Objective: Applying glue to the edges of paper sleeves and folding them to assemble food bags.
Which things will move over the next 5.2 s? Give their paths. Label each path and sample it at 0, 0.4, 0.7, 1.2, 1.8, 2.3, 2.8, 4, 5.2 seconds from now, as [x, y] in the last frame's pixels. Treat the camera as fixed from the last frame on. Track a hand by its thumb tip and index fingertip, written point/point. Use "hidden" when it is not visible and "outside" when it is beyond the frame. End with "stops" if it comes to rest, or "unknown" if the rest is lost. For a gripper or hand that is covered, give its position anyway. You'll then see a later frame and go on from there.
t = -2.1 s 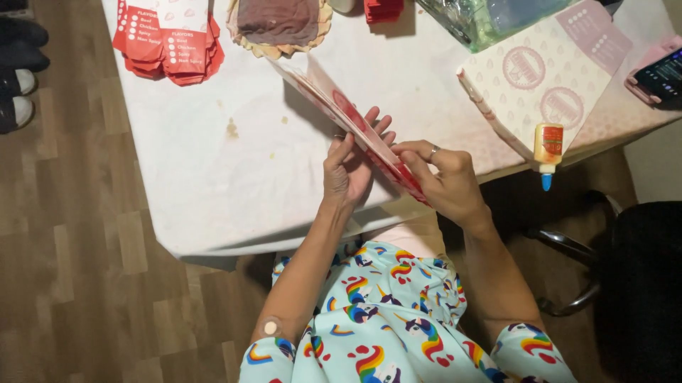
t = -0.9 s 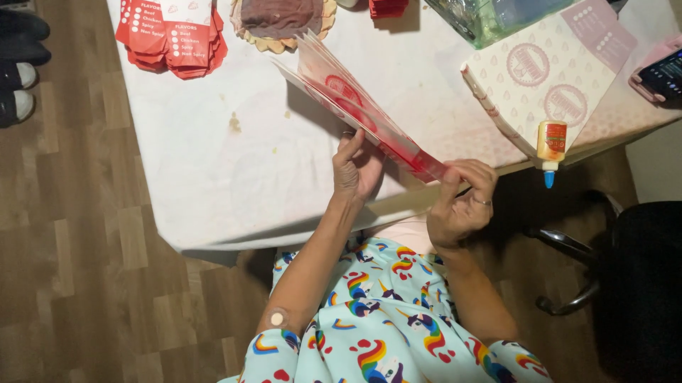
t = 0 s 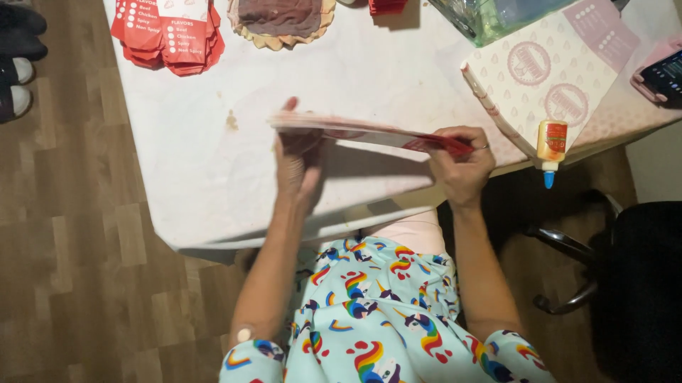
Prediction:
thin stack of red and white paper bags: [369, 135] [366, 160] [366, 151] stops
left hand: [327, 132]/[304, 107] [326, 164]/[307, 125] [326, 155]/[303, 121] stops
right hand: [425, 143]/[446, 137] [415, 163]/[452, 121] [459, 151]/[459, 135] [466, 130]/[464, 129] [455, 140]/[456, 137] [453, 141]/[454, 140] [462, 143]/[463, 141] [460, 147]/[465, 142] [453, 148]/[458, 144]

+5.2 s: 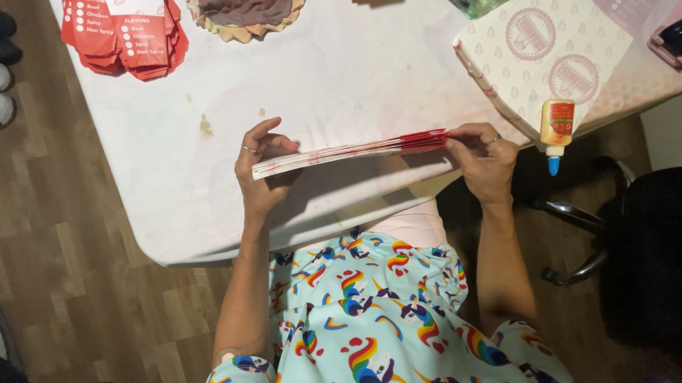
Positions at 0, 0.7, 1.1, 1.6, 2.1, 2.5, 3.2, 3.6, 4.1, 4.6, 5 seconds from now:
thin stack of red and white paper bags: [350, 152] [349, 151] [348, 152] [347, 150] [346, 173] [364, 321] [383, 345] [382, 294] [368, 282] [358, 312] [364, 269]
left hand: [312, 158]/[279, 122] [311, 157]/[279, 122] [311, 158]/[279, 122] [312, 165]/[279, 127] [296, 178]/[268, 147] outside/[421, 336] [407, 357]/[400, 330] [378, 280]/[369, 276] [363, 271]/[352, 275] [376, 274]/[374, 254] [375, 256]/[367, 245]
right hand: [446, 138]/[451, 134] [446, 131]/[446, 125] [444, 144]/[450, 115] [419, 150]/[439, 111] [436, 164]/[448, 153] [447, 310]/[455, 286] [435, 323]/[432, 303] [412, 289]/[393, 257] [402, 272]/[387, 246] [390, 276]/[383, 268] [388, 260]/[359, 226]

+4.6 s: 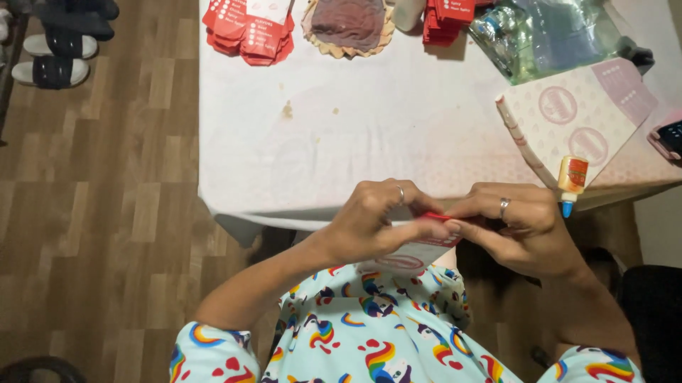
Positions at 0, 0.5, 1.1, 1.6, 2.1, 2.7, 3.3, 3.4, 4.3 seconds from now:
thin stack of red and white paper bags: [413, 251] [421, 223] [491, 20] outside outside hidden hidden hidden hidden
thick stack of red and white paper bags: [447, 19] [447, 19] [447, 19] [447, 19] outside outside [357, 137] [361, 140] [443, 114]
left hand: [435, 222]/[435, 209] [433, 212]/[427, 206] [388, 190]/[384, 193] [354, 127]/[330, 155] [378, 93]/[355, 115] [367, 88]/[350, 110] [339, 119]/[270, 33] [333, 122]/[278, 40] [432, 43]/[426, 23]
right hand: [448, 223]/[445, 215] [440, 221]/[427, 185] [567, 19]/[545, 9] [454, 7]/[460, 0] outside outside [411, 139]/[400, 141] [412, 144]/[402, 148] [452, 91]/outside

